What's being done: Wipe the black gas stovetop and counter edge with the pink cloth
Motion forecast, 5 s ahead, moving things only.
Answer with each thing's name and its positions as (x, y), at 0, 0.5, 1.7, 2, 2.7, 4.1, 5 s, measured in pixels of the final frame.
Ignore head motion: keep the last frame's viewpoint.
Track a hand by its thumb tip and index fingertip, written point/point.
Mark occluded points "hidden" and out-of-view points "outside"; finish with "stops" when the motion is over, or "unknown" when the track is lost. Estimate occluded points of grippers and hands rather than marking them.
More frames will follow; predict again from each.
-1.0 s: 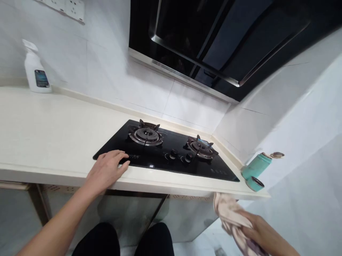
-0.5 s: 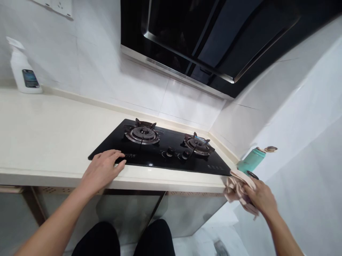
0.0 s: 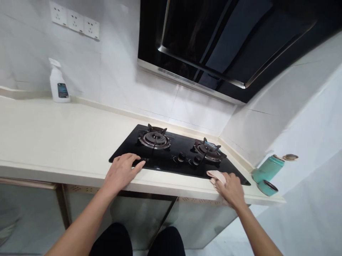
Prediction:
pink cloth: (203, 188) (143, 174) (210, 171) (206, 163) (186, 152) (214, 179) (143, 169)
left hand: (143, 162)/(141, 161) (136, 154)/(138, 154) (142, 166)/(142, 163) (142, 167)/(141, 163) (142, 165)/(140, 162) (141, 167)/(141, 164) (135, 156)/(136, 154)

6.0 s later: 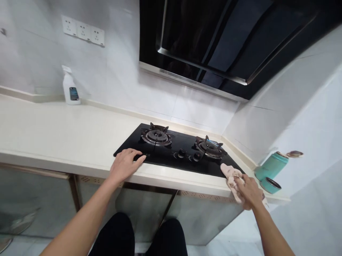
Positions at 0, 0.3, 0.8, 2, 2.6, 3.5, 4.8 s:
pink cloth: (236, 183) (197, 177) (139, 167) (183, 178) (74, 156) (126, 168) (155, 160)
left hand: (144, 157)/(142, 156) (144, 156)/(142, 153) (126, 157)/(129, 149) (197, 193)/(193, 177) (84, 152)/(80, 144) (139, 171)/(135, 162) (166, 158)/(164, 153)
right hand: (235, 178)/(235, 178) (197, 171)/(200, 169) (119, 165)/(122, 157) (211, 178)/(208, 174) (210, 170)/(211, 168) (208, 169)/(209, 167) (208, 169)/(208, 166)

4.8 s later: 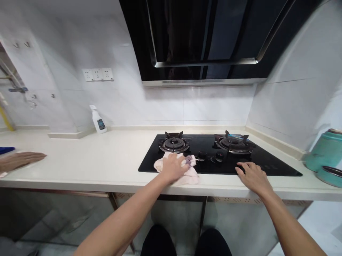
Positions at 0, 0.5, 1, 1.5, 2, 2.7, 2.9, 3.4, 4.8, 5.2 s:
pink cloth: (177, 167) (107, 165) (123, 179) (179, 175) (221, 177) (205, 180) (238, 178) (265, 164) hidden (273, 191)
left hand: (187, 164)/(184, 158) (118, 156)/(108, 157) (141, 173)/(133, 167) (200, 177)/(193, 168) (247, 188)/(235, 165) (172, 168)/(170, 164) (173, 169)/(170, 164) stops
right hand: (238, 168)/(237, 165) (238, 169)/(238, 165) (237, 168)/(237, 164) (237, 168)/(237, 164) (246, 168)/(239, 164) (205, 179)/(205, 173) (239, 173)/(238, 170) (256, 157)/(256, 156) unknown

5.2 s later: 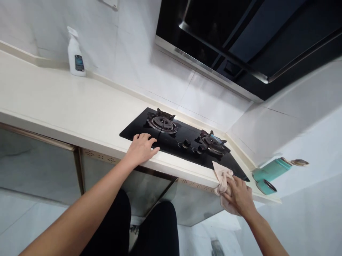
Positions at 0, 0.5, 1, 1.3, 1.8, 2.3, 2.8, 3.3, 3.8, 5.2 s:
pink cloth: (226, 185) (160, 162) (183, 169) (225, 186) (218, 182) (161, 164) (165, 170) (180, 170) (130, 160) (176, 174)
left hand: (157, 146)/(155, 141) (157, 139)/(155, 141) (156, 139)/(154, 142) (157, 142)/(155, 142) (161, 143)/(157, 143) (158, 142)/(156, 140) (176, 181)/(177, 156) (182, 184)/(187, 166) (125, 175)/(131, 155) (173, 183)/(180, 172)
right hand: (224, 189)/(224, 179) (150, 171)/(152, 157) (183, 180)/(184, 165) (226, 189)/(229, 177) (220, 187)/(219, 175) (158, 172)/(160, 156) (183, 169)/(178, 158) (199, 169)/(197, 167) (196, 177)/(197, 169) (199, 179)/(197, 169)

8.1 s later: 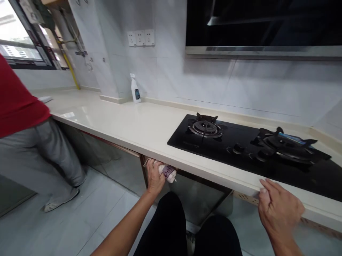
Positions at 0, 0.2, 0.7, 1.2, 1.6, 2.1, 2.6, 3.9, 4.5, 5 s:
pink cloth: (165, 171) (190, 183) (248, 218) (261, 233) (214, 187) (264, 209) outside (266, 210) outside (275, 233)
left hand: (160, 173)/(163, 165) (183, 183)/(188, 175) (235, 211)/(248, 207) (235, 195)/(249, 185) (215, 155)/(213, 149) (216, 156)/(214, 150) (217, 157)/(214, 150) (217, 158)/(216, 152) stops
right hand: (263, 188)/(261, 180) (262, 189)/(260, 180) (286, 226)/(285, 215) (271, 235)/(271, 227) (203, 195)/(202, 184) (259, 214)/(258, 200) outside (257, 212)/(266, 201) outside unknown

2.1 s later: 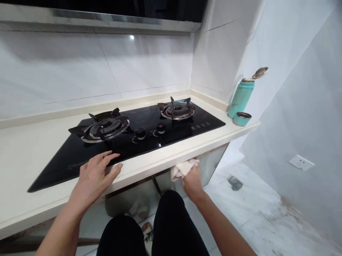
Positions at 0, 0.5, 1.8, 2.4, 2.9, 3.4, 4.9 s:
pink cloth: (183, 170) (226, 153) (184, 170) (225, 157) (193, 180) (144, 216) hidden
right hand: (182, 176)/(179, 166) (225, 149)/(232, 140) (181, 176)/(182, 163) (223, 153)/(228, 144) unknown

